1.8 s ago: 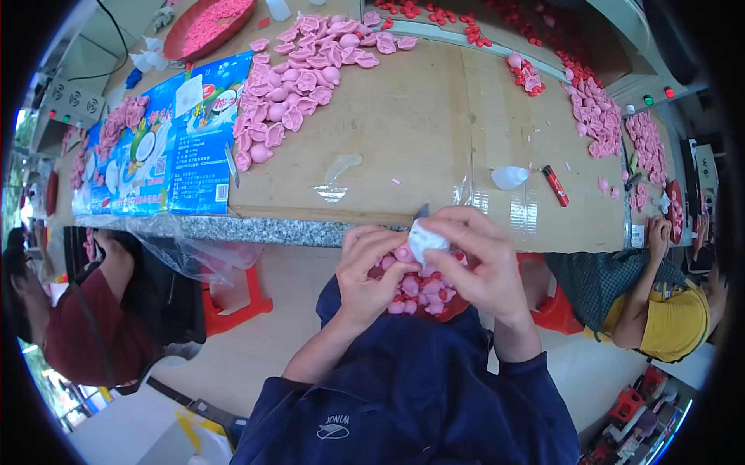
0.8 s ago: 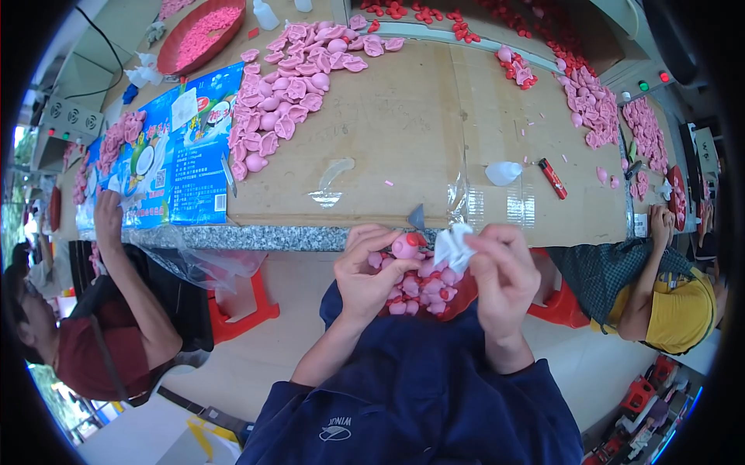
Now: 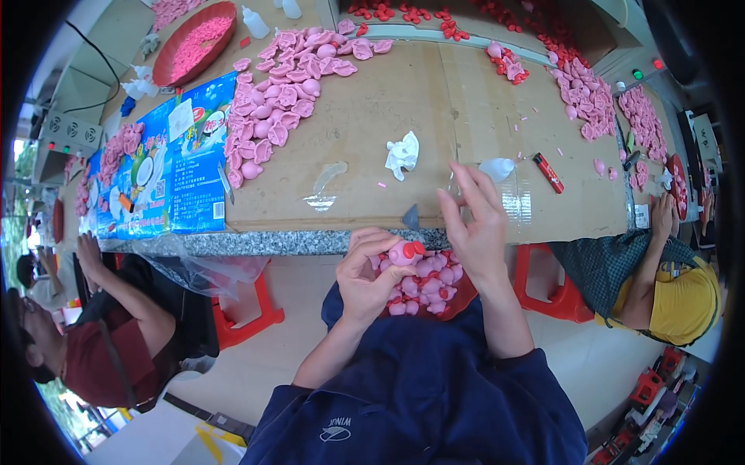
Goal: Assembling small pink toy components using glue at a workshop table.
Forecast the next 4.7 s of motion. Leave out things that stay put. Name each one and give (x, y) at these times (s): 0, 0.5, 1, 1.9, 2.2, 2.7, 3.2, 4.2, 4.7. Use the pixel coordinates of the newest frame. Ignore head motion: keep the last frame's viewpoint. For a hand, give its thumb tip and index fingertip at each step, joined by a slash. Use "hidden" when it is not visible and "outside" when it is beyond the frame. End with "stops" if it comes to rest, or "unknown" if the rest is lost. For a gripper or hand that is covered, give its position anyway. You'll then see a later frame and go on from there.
crumpled white tissue: (403, 155) (413, 152) (407, 237) (431, 185) (417, 156) stops
pink toy with red feet: (405, 252) (391, 248) (390, 253) (404, 254) (406, 259) (424, 256) (424, 262) (421, 255) (423, 253)
left hand: (414, 270)/(398, 243) (401, 263)/(382, 238) (402, 257)/(388, 241) (415, 271)/(396, 244) (416, 272)/(398, 247) (416, 266)/(419, 246) (425, 273)/(420, 253) (420, 270)/(413, 241) (418, 265)/(416, 250)
right hand: (448, 193)/(454, 170) (414, 159)/(429, 138) (410, 252)/(404, 226) (428, 193)/(434, 170) (437, 188)/(450, 155) (427, 268)/(431, 241) (436, 263)/(427, 244) stops

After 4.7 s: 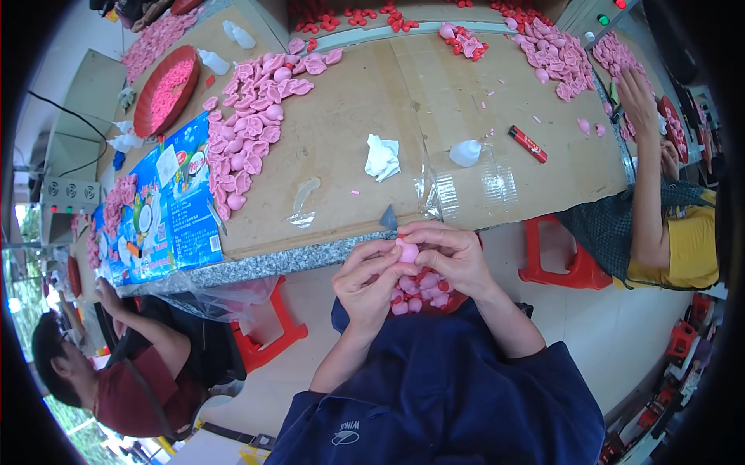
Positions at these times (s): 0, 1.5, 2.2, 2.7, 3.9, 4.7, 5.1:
small white glue bottle: (466, 152) (498, 168) (467, 252) (454, 259) (460, 253) (467, 250) (466, 249)
pink toy half with red feet: hidden (422, 92) (385, 247) (387, 247) (394, 251) (400, 252) (393, 251)
left hand: (406, 263)/(399, 249) (409, 73)/(418, 72) (366, 258)/(377, 227) (370, 254)/(380, 231) (377, 258)/(388, 233) (382, 257)/(395, 230) (375, 260)/(386, 232)
right hand: (417, 257)/(406, 238) (478, 177)/(485, 158) (450, 269)/(457, 239) (442, 275)/(445, 250) (448, 267)/(448, 246) (453, 264)/(455, 242) (453, 262)/(455, 241)

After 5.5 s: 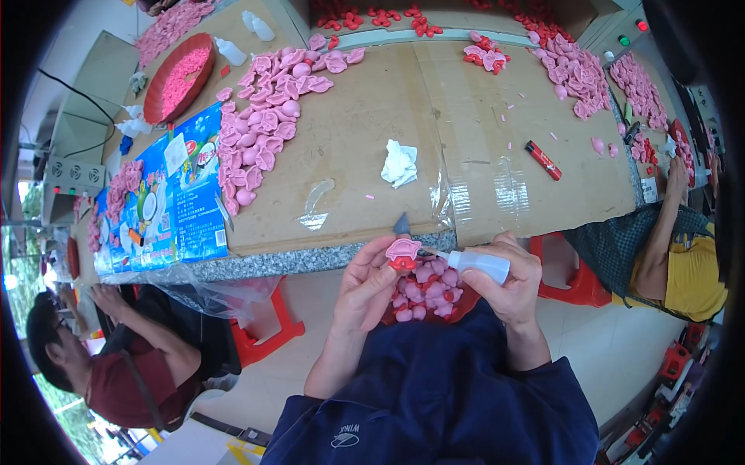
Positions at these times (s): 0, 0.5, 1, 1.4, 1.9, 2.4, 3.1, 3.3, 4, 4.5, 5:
small white glue bottle: (480, 265) (484, 265) (481, 267) (472, 273) (473, 275) (469, 277) (469, 272) (465, 276) (495, 206) (489, 197) (478, 271)
left hand: (389, 272)/(392, 235) (387, 273)/(388, 237) (388, 274)/(384, 238) (390, 272)/(382, 235) (388, 268)/(382, 233) (389, 270)/(382, 233) (400, 275)/(397, 238) (401, 274)/(396, 237) (394, 272)/(395, 236) (383, 269)/(388, 235) (375, 265)/(381, 232)
right hand: (466, 276)/(470, 254) (466, 274)/(473, 253) (464, 277)/(473, 255) (456, 281)/(464, 258) (458, 285)/(465, 260) (454, 288)/(461, 262) (452, 280)/(460, 256) (446, 286)/(457, 261) (482, 219)/(488, 196) (479, 204)/(483, 182) (459, 286)/(460, 255)

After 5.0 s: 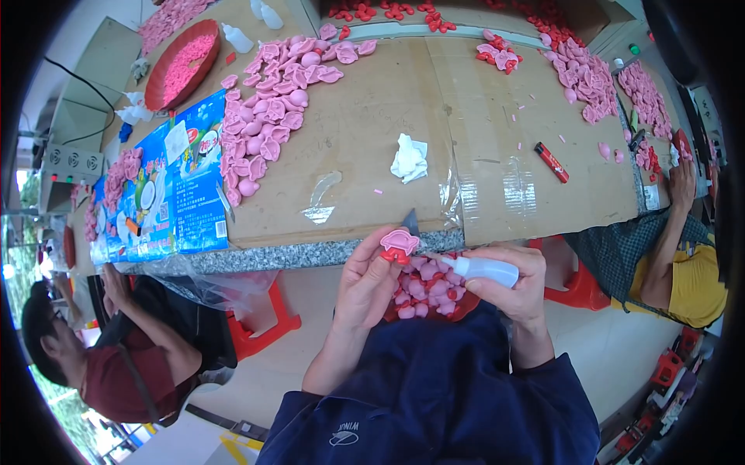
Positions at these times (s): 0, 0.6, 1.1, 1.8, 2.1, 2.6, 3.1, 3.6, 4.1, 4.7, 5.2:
small white glue bottle: (487, 271) (481, 273) (482, 273) (473, 276) (492, 257) (493, 178) stops
pink toy half with red feet: (398, 244) hidden hidden (411, 252) (416, 250) (396, 255) (364, 252) (375, 249) (400, 256) (416, 271) (436, 276)
pink toy half shell: hidden hidden hidden hidden hidden hidden hidden (386, 184) (441, 201) (420, 265) (436, 268)
right hand: (467, 285)/(470, 254) (463, 285)/(463, 258) (465, 285)/(465, 259) (460, 287)/(457, 263) (473, 273)/(477, 240) (483, 187)/(510, 161) (278, 157)/(261, 132) (381, 192)/(376, 167) (450, 213)/(443, 186) (443, 275)/(416, 256) (449, 274)/(432, 247)

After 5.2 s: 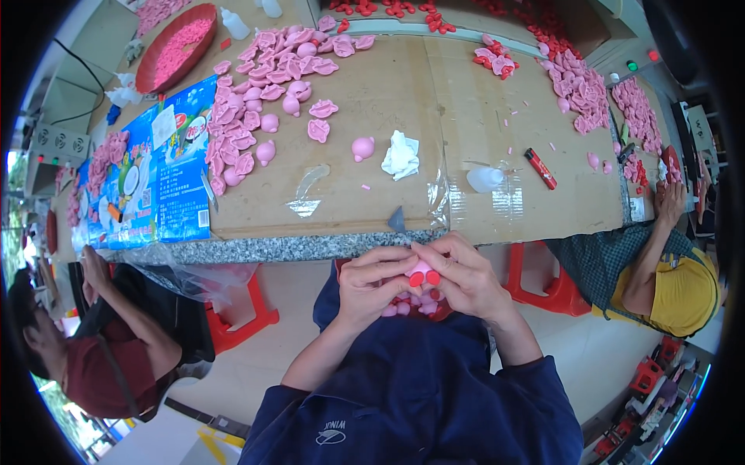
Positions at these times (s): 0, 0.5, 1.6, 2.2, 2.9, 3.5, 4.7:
pink toy half with red feet: (420, 276) (406, 285) (424, 289) (422, 285) (418, 284) (397, 249) (407, 246)
pink toy half shell: (420, 267) (412, 277) (426, 280) (424, 277) (422, 277) (405, 255) (410, 253)
left hand: (410, 280)/(413, 256) (405, 285)/(401, 272) (417, 298)/(412, 278) (417, 295)/(411, 272) (419, 285)/(418, 268) (393, 264)/(405, 249) (388, 258)/(410, 242)
right hand: (433, 274)/(418, 246) (415, 296)/(420, 262) (429, 296)/(428, 265) (426, 295)/(427, 263) (421, 289)/(425, 261) (398, 269)/(420, 239) (409, 261)/(424, 238)

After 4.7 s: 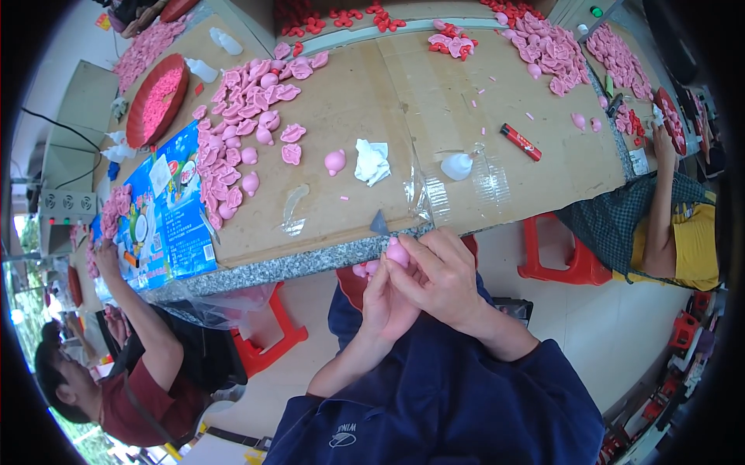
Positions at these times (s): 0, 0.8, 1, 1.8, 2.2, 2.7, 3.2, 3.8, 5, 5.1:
pink toy half with red feet: (393, 248) (395, 250) (395, 250) (395, 253) (398, 261) (397, 265) (396, 266) (397, 260) (416, 264) (416, 263)
pink toy half shell: (398, 253) (400, 257) (400, 257) (400, 258) (402, 264) (401, 269) (401, 269) (402, 263) (416, 268) (416, 268)
right hand: (397, 262)/(405, 237) (398, 265)/(406, 241) (399, 265)/(406, 241) (397, 268)/(404, 241) (396, 270)/(404, 249) (396, 274)/(404, 253) (395, 274)/(403, 253) (399, 274)/(407, 249) (424, 274)/(418, 251) (423, 273)/(417, 250)

